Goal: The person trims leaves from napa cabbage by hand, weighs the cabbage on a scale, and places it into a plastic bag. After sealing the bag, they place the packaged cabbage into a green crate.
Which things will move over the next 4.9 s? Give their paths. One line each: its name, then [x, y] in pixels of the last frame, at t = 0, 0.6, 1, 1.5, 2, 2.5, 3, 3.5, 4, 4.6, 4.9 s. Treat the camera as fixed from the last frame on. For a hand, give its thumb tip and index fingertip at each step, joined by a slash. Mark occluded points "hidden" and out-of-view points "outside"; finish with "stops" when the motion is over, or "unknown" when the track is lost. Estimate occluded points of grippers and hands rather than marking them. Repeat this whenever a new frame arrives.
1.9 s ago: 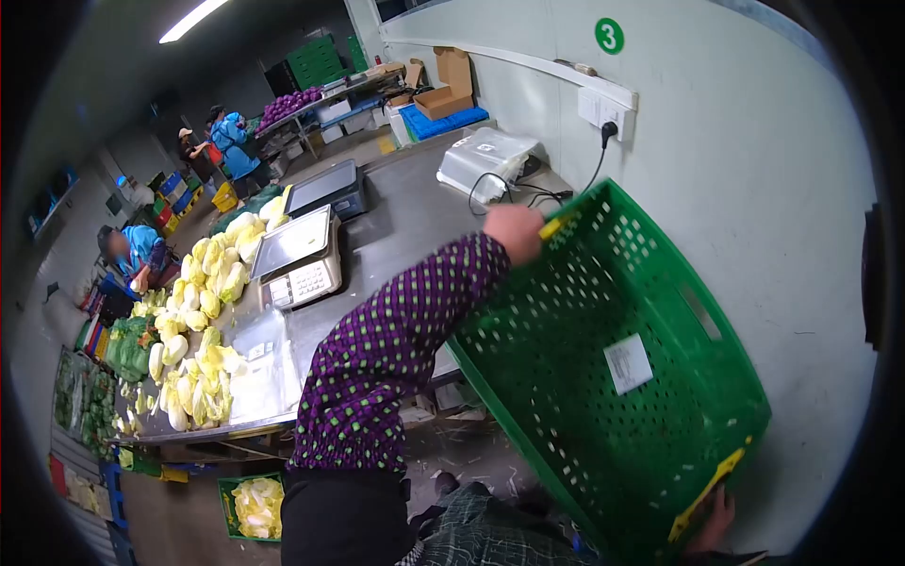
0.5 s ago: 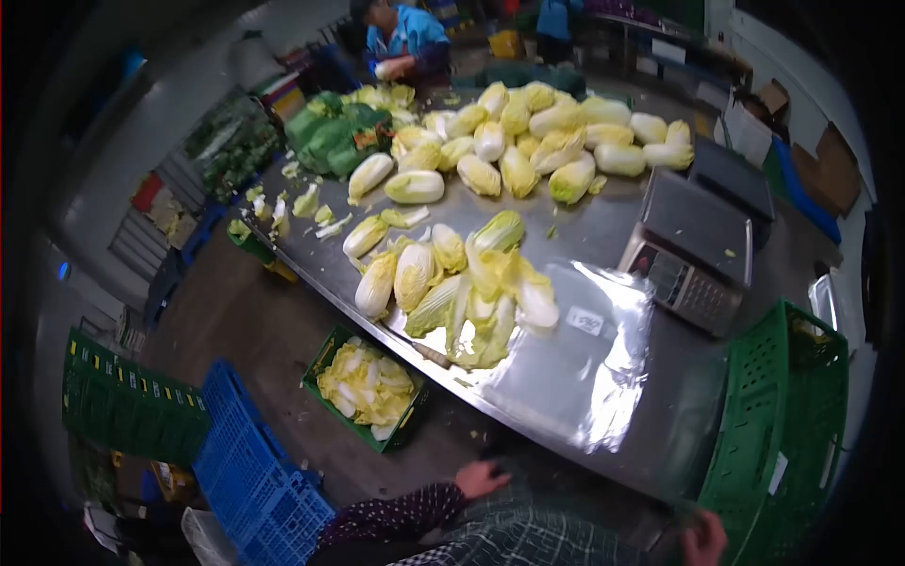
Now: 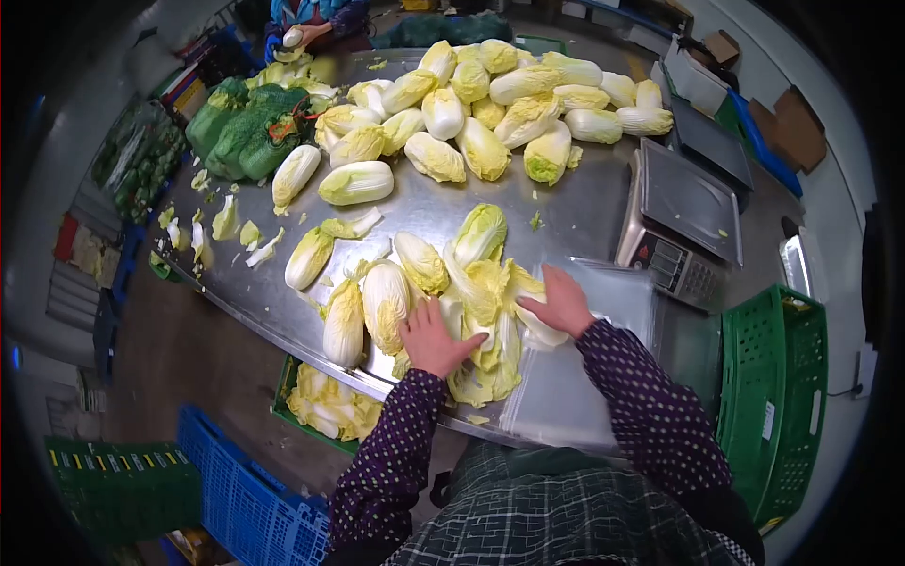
bunch of loose cabbage leaves: [491, 325] [487, 309] [345, 281] [274, 376] [319, 387] hidden hidden hidden hidden hidden hidden
green-tipped napa cabbage: [478, 236] [478, 236] [478, 236] [478, 236] [478, 236] [465, 220] [458, 210] [458, 210] [470, 214] stops
leafy yellow-green napa cabbage: [310, 258] [310, 258] [310, 258] [310, 258] [310, 254] [234, 246] [323, 277] [330, 275] stops
long loose cabbage leaf: [352, 225] [352, 225] [352, 225] [352, 225] [352, 225] [352, 225] [352, 225] [368, 225] [402, 239] [404, 246] [412, 249]
small cabbage leaf scrap: hidden hidden hidden hidden [464, 278] [464, 278] [464, 278] [464, 278] [464, 278] [529, 218] [527, 195]
left hand: [477, 336]/[429, 297] [475, 309]/[456, 277] [324, 334]/[273, 294] [276, 390]/[250, 374] [278, 267]/[286, 270] [210, 226]/[215, 227] [253, 235]/[267, 245] [353, 238]/[354, 228] [398, 263]/[386, 250] [396, 268]/[388, 258] [394, 256]/[390, 249]
right hand: [522, 301]/[546, 262] [476, 287]/[475, 270] [303, 327]/[306, 288] [313, 374]/[314, 335] [471, 282]/[499, 254] [456, 247]/[482, 212] [341, 269]/[336, 230] [392, 226]/[393, 222] [458, 248]/[496, 207] [529, 226]/[534, 223] [538, 205]/[544, 200]

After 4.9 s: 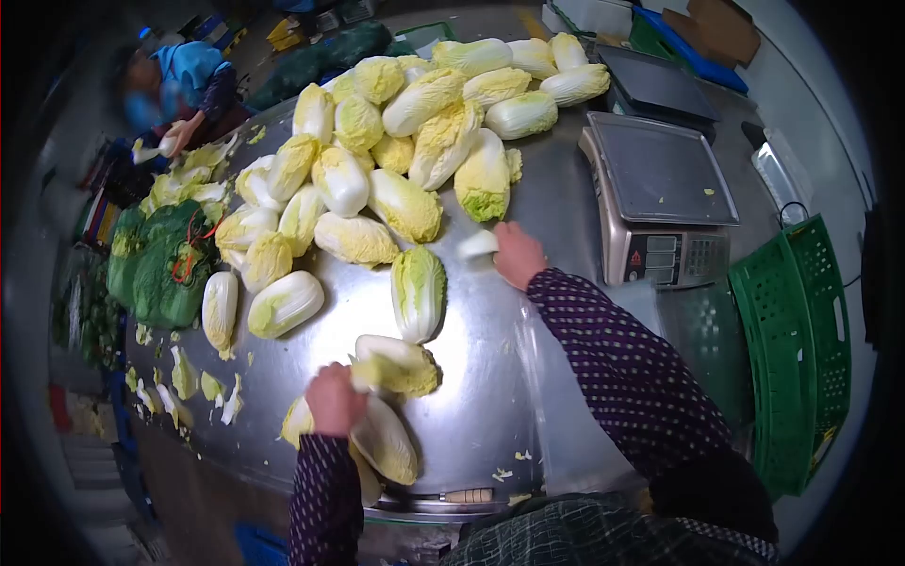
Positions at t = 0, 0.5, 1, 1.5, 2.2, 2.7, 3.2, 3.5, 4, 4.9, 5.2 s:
pale yellow napa cabbage: [365, 481] [365, 481] [365, 481] [365, 481] [365, 481] [365, 481] [365, 481] [365, 481] [365, 481] [461, 482] [550, 394]
long loose cabbage leaf: [375, 372] [437, 402] [405, 399] [291, 541] hidden hidden hidden hidden hidden hidden hidden
small cabbage leaf scrap: [478, 245] [514, 156] [530, 306] [294, 548] hidden hidden hidden hidden hidden hidden hidden
left hand: [360, 389]/[352, 383] [410, 402]/[407, 401] [433, 407]/[420, 394] [318, 542]/[306, 531] [476, 499]/[458, 482] [512, 457]/[507, 449] [579, 439]/[562, 409] [573, 422]/[545, 400] [522, 434]/[491, 418] [451, 514]/[427, 474] [442, 467]/[403, 431]
right hand: [495, 250]/[499, 240] [512, 177]/[514, 166] [523, 330]/[527, 323] [317, 562]/[304, 545] [623, 435]/[630, 415] [678, 398]/[692, 379] [659, 398]/[668, 382] [648, 373]/[659, 359] [666, 325]/[664, 309] [485, 469]/[464, 444] [600, 380]/[577, 360]

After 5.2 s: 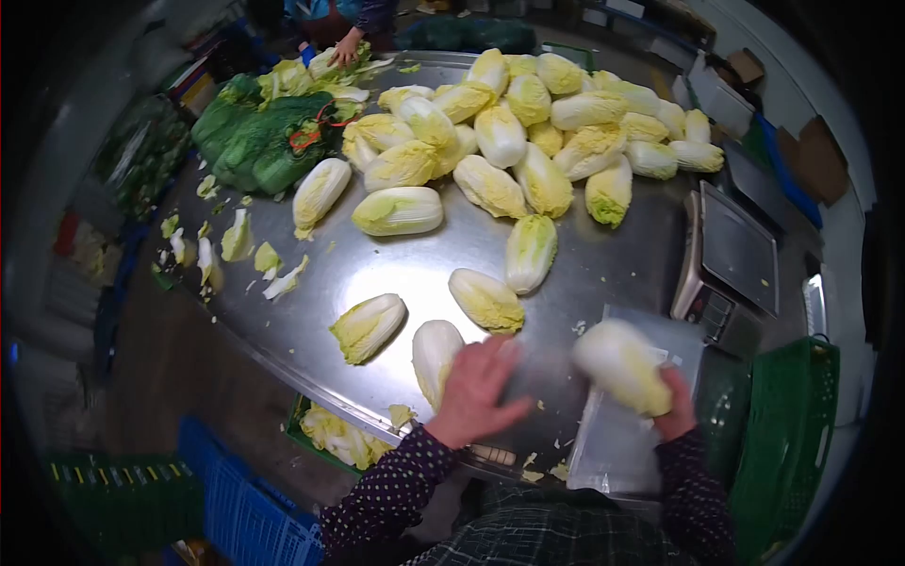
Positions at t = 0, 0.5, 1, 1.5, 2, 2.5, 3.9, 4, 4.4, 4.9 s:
pale yellow napa cabbage: [622, 368] [748, 257] [747, 259] [747, 259] [747, 259] [747, 258] [504, 408] [492, 424] [491, 501] [568, 418]
leafy yellow-green napa cabbage: [368, 327] [373, 316] [571, 352] [536, 335] stops
small yellow napa cabbage: [486, 301] [486, 301] [486, 301] [485, 325] [495, 348] stops
broad yellow cabbage leaf: hidden hidden hidden hidden hidden hidden [539, 422] [558, 435] [338, 463] hidden
left hand: [524, 395]/[515, 343] [389, 328]/[378, 300] [515, 309]/[503, 292] [493, 301]/[487, 271] [500, 336]/[479, 305] [638, 425]/[645, 397] [437, 388]/[453, 355] [469, 408]/[477, 374] [483, 472]/[493, 435] [497, 390]/[500, 375]
right hand: [665, 368]/[646, 352] [746, 263]/[765, 256] [563, 349]/[564, 327] [538, 359]/[554, 332] [737, 291]/[761, 287] [735, 256]/[741, 250] [587, 451]/[586, 434] [616, 442]/[609, 421] [339, 482]/[337, 449] [586, 439]/[576, 415]

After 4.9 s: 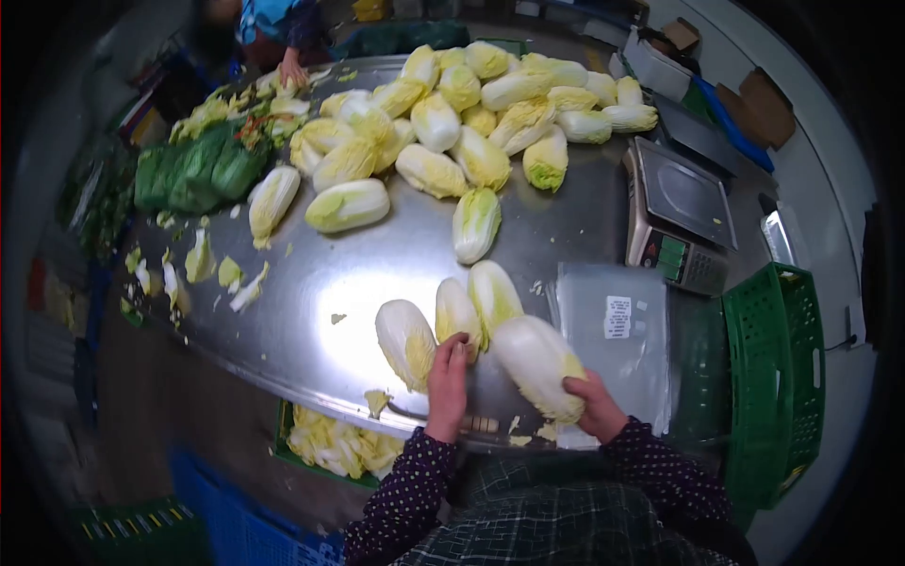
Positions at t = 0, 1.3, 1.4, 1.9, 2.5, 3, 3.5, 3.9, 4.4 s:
pale yellow napa cabbage: [539, 368] [710, 212] [710, 212] [710, 212] [710, 212] [710, 212] [710, 212] [710, 212] [729, 229]
green-tipped napa cabbage: [475, 225] [666, 196] [668, 188] [685, 202] stops
clear plastic bag with label: hidden hidden hidden [622, 334] [626, 357] [635, 340] [621, 343] [626, 331] [640, 327]
left hand: [462, 349]/[464, 337] [587, 250]/[579, 247] [592, 319]/[581, 306] [612, 399]/[621, 368] [619, 398]/[622, 391] [624, 384]/[624, 374] [610, 372]/[615, 363] [608, 366]/[610, 355] [602, 361]/[618, 333]
right hand: [562, 384]/[547, 365] [671, 197]/[690, 194] [667, 193]/[694, 191] [628, 421]/[640, 404] [638, 434]/[644, 413] [653, 406]/[660, 384] [628, 416]/[634, 391] [730, 238]/[746, 223] [741, 242]/[728, 235]

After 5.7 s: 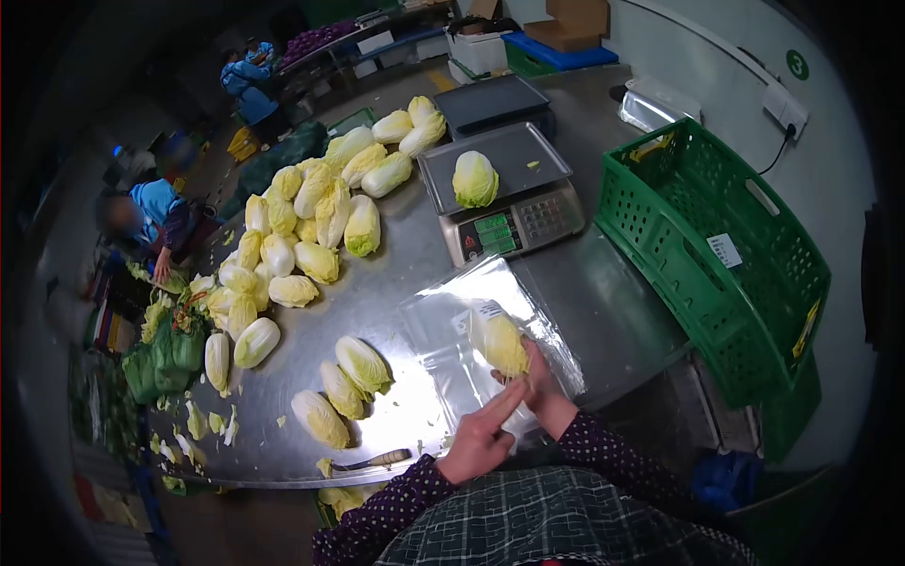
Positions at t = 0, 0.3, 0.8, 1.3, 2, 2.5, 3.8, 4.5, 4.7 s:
pale yellow napa cabbage: [498, 337] [483, 319] [491, 289] [491, 289] [489, 324] [487, 349] [494, 432] [495, 432] [499, 423]
green-tipped napa cabbage: [474, 180] [474, 180] [470, 173] [567, 341] [482, 356] [449, 363] [463, 445] [464, 447] [467, 440]
clear plastic bag with label: [481, 361] [478, 338] [483, 294] [483, 303] [492, 365] [460, 362] [492, 455] [492, 460] [493, 448]
left hand: [504, 437]/[527, 382] [514, 382]/[520, 322] [523, 384]/[523, 313] [511, 376]/[506, 310] [543, 432]/[565, 366] [385, 402]/[395, 398] [481, 537]/[485, 533] [475, 545]/[483, 541] [478, 517]/[474, 500]
right hand: [521, 339]/[504, 340] [505, 343]/[501, 339] [456, 186]/[489, 157] [600, 319]/[561, 313] [490, 382]/[488, 346] [517, 368]/[513, 360] [552, 525]/[544, 513] [720, 504]/[717, 497] [608, 447]/[594, 425]

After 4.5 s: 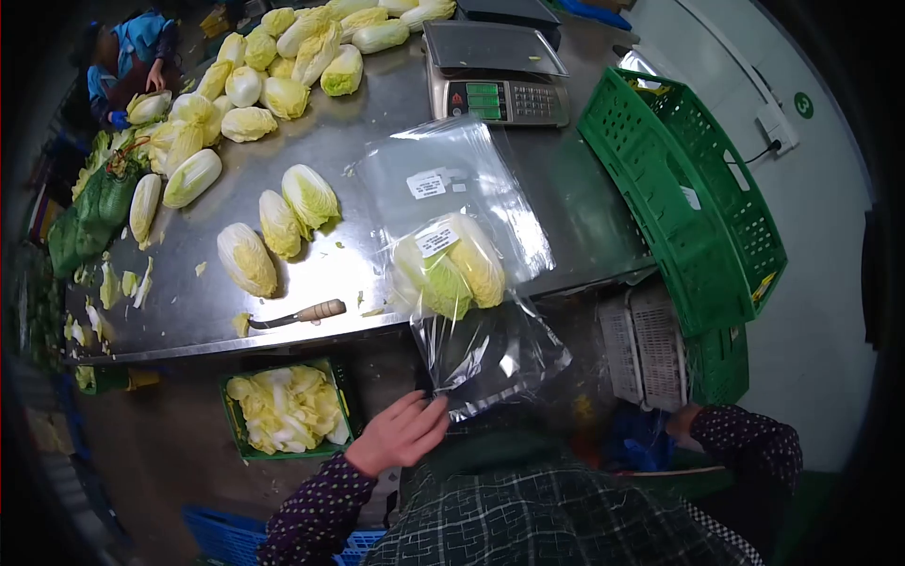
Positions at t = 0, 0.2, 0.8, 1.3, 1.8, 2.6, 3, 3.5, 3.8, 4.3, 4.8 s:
pale yellow napa cabbage: [477, 260] [479, 256] [464, 249] [464, 258] [598, 110] [659, 142] hidden hidden hidden [639, 88] [639, 88]
green-tipped napa cabbage: [434, 277] [437, 272] [423, 264] [422, 271] [572, 95] [668, 146] hidden hidden hidden [654, 106] [654, 106]
plump white-green napa cabbage: [192, 178] [192, 178] [192, 178] [192, 178] [192, 178] [192, 178] [192, 178] [193, 177] [200, 189] [393, 45] [489, 35]
clear plastic bag with label: [467, 300] [467, 287] [440, 259] [438, 263] [587, 94] [661, 139] hidden hidden hidden [648, 99] [648, 99]
left hand: [432, 424]/[444, 417] [437, 384]/[439, 352] [378, 296]/[406, 300] [392, 298]/[394, 250] [512, 133]/[519, 134] [378, 193]/[348, 198] [295, 208]/[265, 208] [200, 186]/[172, 170] [211, 181]/[189, 176] [376, 39]/[375, 40] [379, 185]/[366, 162]
right hand: [674, 432]/[669, 426] [584, 321]/[575, 288] [502, 233]/[507, 229] [493, 260]/[473, 231] [613, 118]/[600, 121] [698, 152]/[703, 144] [513, 131]/[502, 99] [435, 226]/[432, 203] [430, 223]/[428, 207] [400, 66]/[424, 37] [491, 47]/[525, 33]

